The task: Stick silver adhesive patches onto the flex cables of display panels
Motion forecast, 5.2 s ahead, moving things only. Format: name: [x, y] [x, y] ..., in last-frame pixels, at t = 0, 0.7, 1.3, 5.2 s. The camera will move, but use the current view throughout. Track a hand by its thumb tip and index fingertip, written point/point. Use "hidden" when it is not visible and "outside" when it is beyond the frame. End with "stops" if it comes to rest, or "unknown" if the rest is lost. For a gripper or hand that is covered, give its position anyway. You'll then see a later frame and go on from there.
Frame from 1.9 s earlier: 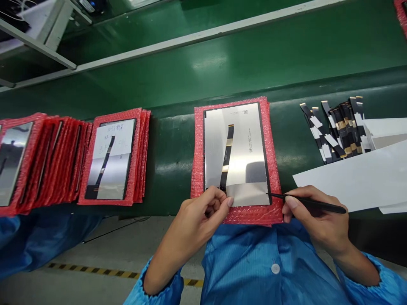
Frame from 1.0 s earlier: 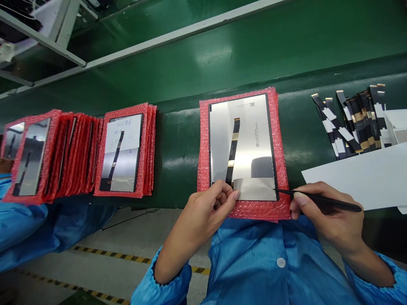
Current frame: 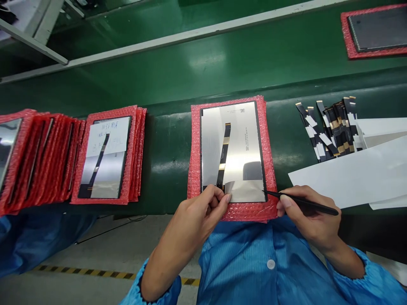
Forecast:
black tweezers: [301, 202] [298, 205] [292, 197] hidden
right hand: [282, 200]/[280, 198] [282, 203]/[279, 176] [267, 201]/[262, 184] unknown

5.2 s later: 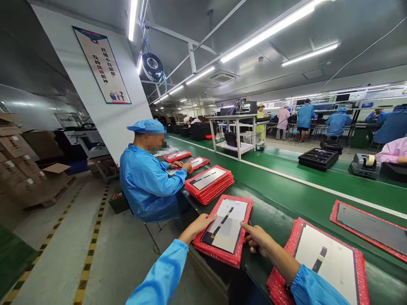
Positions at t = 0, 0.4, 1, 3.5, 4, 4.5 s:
black tweezers: hidden [246, 233] hidden [272, 224] hidden hidden
stack of bubble-wrapped panels with paper note: hidden [220, 235] [225, 241] [243, 219] [229, 203] [233, 197]
display panel on red bubble wrap: [372, 229] [372, 229] [372, 229] [372, 229] [372, 229] [313, 194]

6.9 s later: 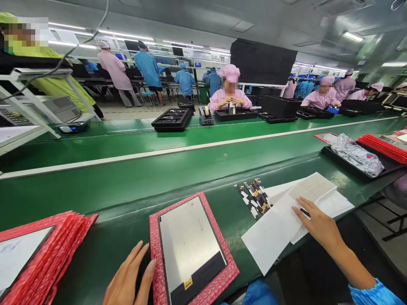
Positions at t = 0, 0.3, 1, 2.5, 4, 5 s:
black tweezers: [305, 213] [311, 201] [258, 198] [199, 233] [196, 246] [197, 248]
black flex cable: hidden hidden hidden [191, 228] [187, 239] [187, 238]
right hand: [296, 211]/[296, 199] [305, 198]/[301, 191] [256, 206]/[259, 205] [185, 253]/[197, 254] [185, 264]/[193, 270] [185, 264]/[193, 270]

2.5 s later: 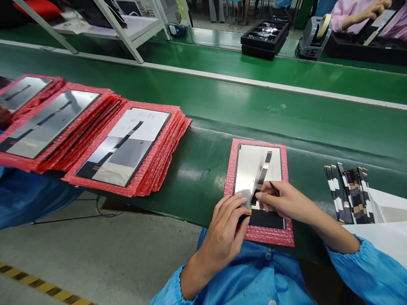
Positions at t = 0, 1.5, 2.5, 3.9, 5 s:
black tweezers: [273, 188] [266, 197] [265, 198] outside hidden
black flex cable: [262, 176] [256, 184] [255, 182] [253, 188] [253, 188]
white backing sheet: [378, 239] [378, 239] [378, 239] [378, 239] outside
left hand: [248, 220]/[251, 214] [239, 220]/[243, 216] [249, 233]/[250, 215] [282, 257]/[297, 247] [346, 301]/outside
right hand: [256, 196]/[264, 203] [252, 203]/[259, 214] [252, 203]/[258, 213] outside unknown

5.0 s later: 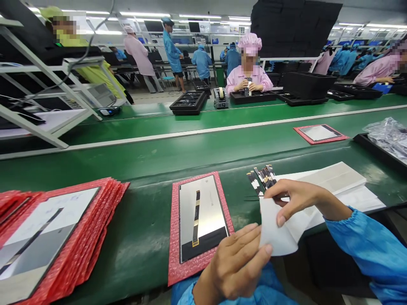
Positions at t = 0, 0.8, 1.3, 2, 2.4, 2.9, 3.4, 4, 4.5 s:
black tweezers: hidden [321, 184] [290, 203] [272, 207] [272, 208] [321, 241] [283, 237] [263, 232] [243, 222]
white backing sheet: [283, 222] [279, 194] [274, 197] [275, 197] [275, 197] [271, 195] [269, 191] stops
silver adhesive patch: hidden [250, 221] [250, 221] [250, 221] [251, 218] [261, 226] [232, 237] [219, 238] [210, 232]
left hand: [258, 264]/[271, 256] [239, 217]/[238, 203] [244, 211]/[248, 195] [245, 217]/[256, 207] [240, 221]/[255, 205] [240, 204]/[251, 200] [211, 228]/[225, 221] [213, 245]/[211, 260] [202, 244]/[199, 256]

